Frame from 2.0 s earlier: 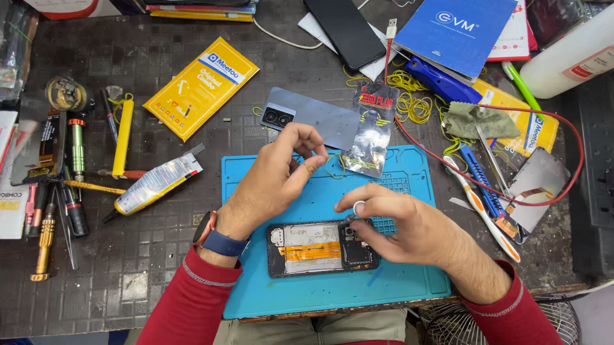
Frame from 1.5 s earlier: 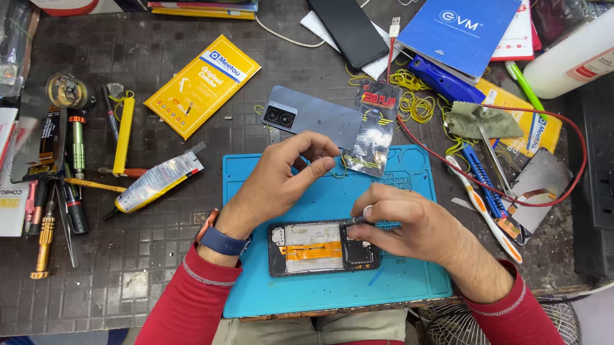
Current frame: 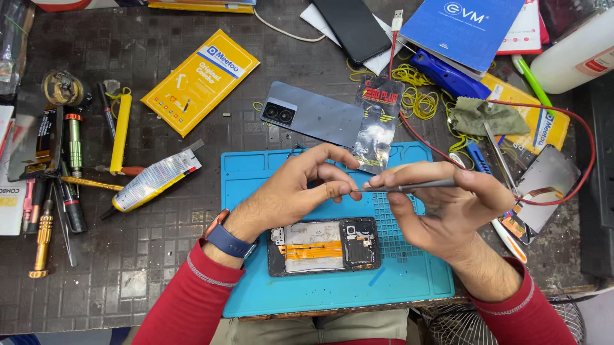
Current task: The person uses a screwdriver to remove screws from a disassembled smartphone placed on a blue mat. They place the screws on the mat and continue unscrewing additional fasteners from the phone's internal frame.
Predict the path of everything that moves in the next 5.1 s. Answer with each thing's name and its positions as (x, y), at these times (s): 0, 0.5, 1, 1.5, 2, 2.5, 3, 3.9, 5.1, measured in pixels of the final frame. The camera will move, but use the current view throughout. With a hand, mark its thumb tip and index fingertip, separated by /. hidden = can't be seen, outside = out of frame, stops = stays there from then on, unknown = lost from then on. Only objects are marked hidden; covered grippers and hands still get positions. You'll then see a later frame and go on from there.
silver precision screwdriver: (408, 187) (406, 193) (365, 224) (358, 224) (360, 224) (392, 174) (410, 159) (410, 163) (405, 180)
left hand: (348, 186)/(354, 166) (347, 186)/(354, 161) (321, 151)/(352, 156) (322, 152)/(354, 160) (322, 153)/(355, 159) (345, 175)/(358, 169) (354, 194)/(358, 186) (353, 197)/(355, 191) (343, 198)/(358, 183)
right hand: (391, 186)/(443, 169) (389, 190)/(438, 182) (359, 237)/(367, 206) (353, 241)/(355, 213) (355, 244)/(352, 221) (379, 184)/(414, 136) (394, 164)/(437, 127) (393, 169)/(441, 132) (390, 184)/(430, 161)

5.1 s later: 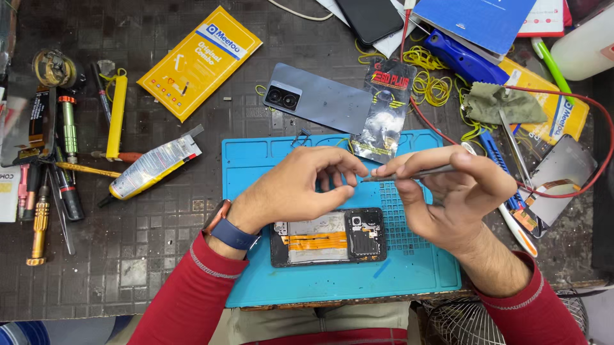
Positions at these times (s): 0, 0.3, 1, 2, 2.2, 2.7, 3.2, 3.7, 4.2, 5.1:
silver precision screwdriver: (414, 173) (412, 172) (290, 198) (290, 198) (284, 202) (280, 208) (283, 207) (290, 209) (286, 208) (289, 216)
left hand: (348, 190)/(364, 175) (340, 165)/(357, 145) (329, 132)/(344, 135) (332, 130)/(346, 136) (332, 130)/(346, 136) (332, 128)/(348, 138) (321, 114)/(347, 137) (320, 112)/(348, 137) (315, 107)/(347, 138) (313, 105)/(349, 137)
right hand: (398, 176)/(444, 154) (395, 174)/(442, 155) (280, 222)/(285, 187) (283, 224)/(285, 195) (281, 227)/(282, 202) (290, 221)/(282, 206) (290, 217)/(283, 201) (289, 227)/(290, 206) (296, 229)/(287, 209) (289, 228)/(288, 213)

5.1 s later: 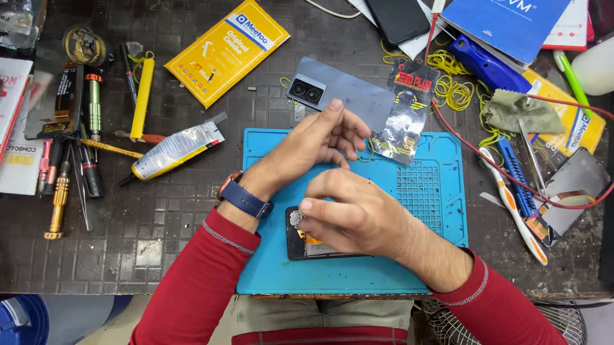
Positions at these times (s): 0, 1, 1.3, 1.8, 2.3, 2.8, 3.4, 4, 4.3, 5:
silver precision screwdriver: (305, 207) (281, 242) (286, 242) (295, 214) (288, 208) (288, 203) (292, 214) (347, 142) (441, 147) (420, 128)
left hand: (335, 101)/(366, 135) (266, 67)/(257, 110) (312, 128)/(295, 136) (305, 143)/(303, 134) (306, 143)/(301, 137) (305, 145)/(302, 141) (309, 144)/(301, 140) (300, 99)/(309, 131) (345, 128)/(340, 157) (342, 133)/(367, 145)
right hand: (303, 219)/(307, 203) (294, 245)/(286, 227) (301, 245)/(304, 231) (322, 273)/(307, 210) (300, 256)/(301, 208) (307, 268)/(295, 193) (318, 269)/(299, 204) (368, 155)/(354, 145) (430, 119)/(425, 111) (403, 130)/(451, 103)

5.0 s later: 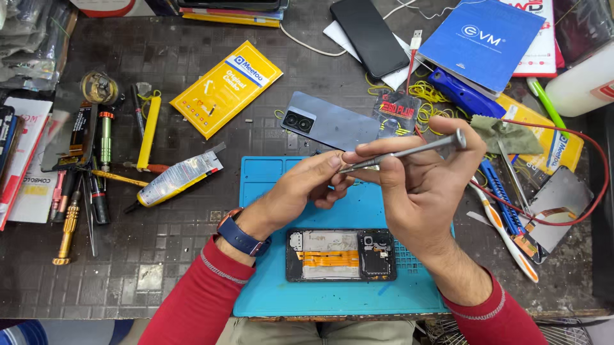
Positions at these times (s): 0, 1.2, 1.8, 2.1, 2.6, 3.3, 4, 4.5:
silver precision screwdriver: (403, 153) (398, 170) (295, 250) (292, 247) (286, 260) (292, 267) (300, 265) (286, 270)
left hand: (334, 158)/(358, 168) (324, 152)/(348, 180) (292, 126)/(340, 166) stops
right hand: (388, 155)/(428, 131) (374, 180)/(446, 125) (298, 275)/(285, 234) (298, 275)/(284, 238) (296, 280)/(280, 251) (308, 277)/(293, 272) (306, 278)/(295, 267) (314, 278)/(288, 272)

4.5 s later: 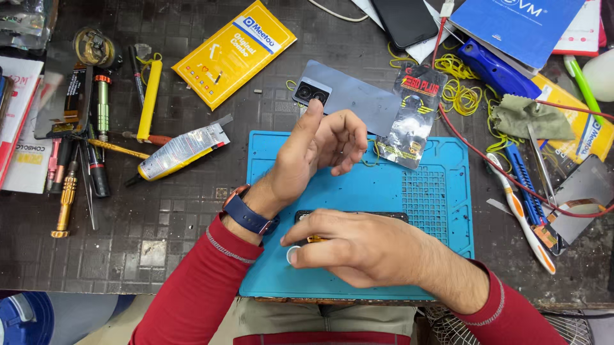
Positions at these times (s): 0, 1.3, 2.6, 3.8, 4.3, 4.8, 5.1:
silver precision screwdriver: (295, 254) (305, 259) (295, 263) (294, 258) (287, 254) (279, 255) (306, 228)
left hand: (308, 99)/(358, 146) (306, 99)/(358, 145) (320, 151)/(317, 145) (316, 105)/(314, 109) (316, 106)/(317, 136) (314, 110)/(313, 141) (316, 110)/(315, 143)
right hand: (323, 263)/(297, 257) (316, 268)/(302, 265) (315, 276)/(289, 277) (312, 267)/(289, 261) (308, 260)/(282, 256) (306, 261)/(273, 257) (308, 250)/(306, 225)

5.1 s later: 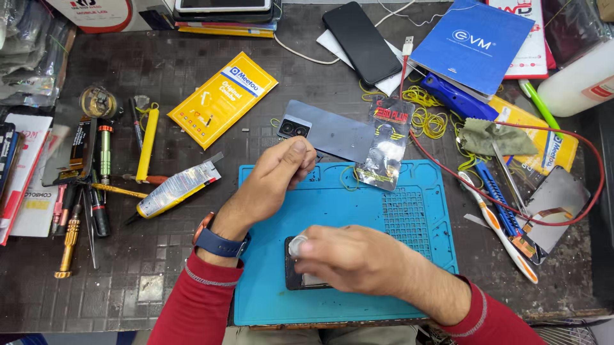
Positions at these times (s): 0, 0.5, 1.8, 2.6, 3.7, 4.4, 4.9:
silver precision screwdriver: (298, 247) (402, 155) (401, 158) (407, 168) (318, 262) (294, 261) (283, 296)
left hand: (302, 141)/(303, 170) (338, 163)/(338, 190) (342, 168)/(346, 185) (346, 168)/(348, 183) (296, 150)/(347, 182) (304, 146)/(347, 181) (306, 146)/(347, 180)
right hand: (303, 270)/(297, 243) (367, 168)/(449, 134) (368, 170)/(442, 132) (367, 175)/(446, 149) (308, 285)/(317, 251) (301, 288)/(289, 258) (302, 305)/(275, 307)

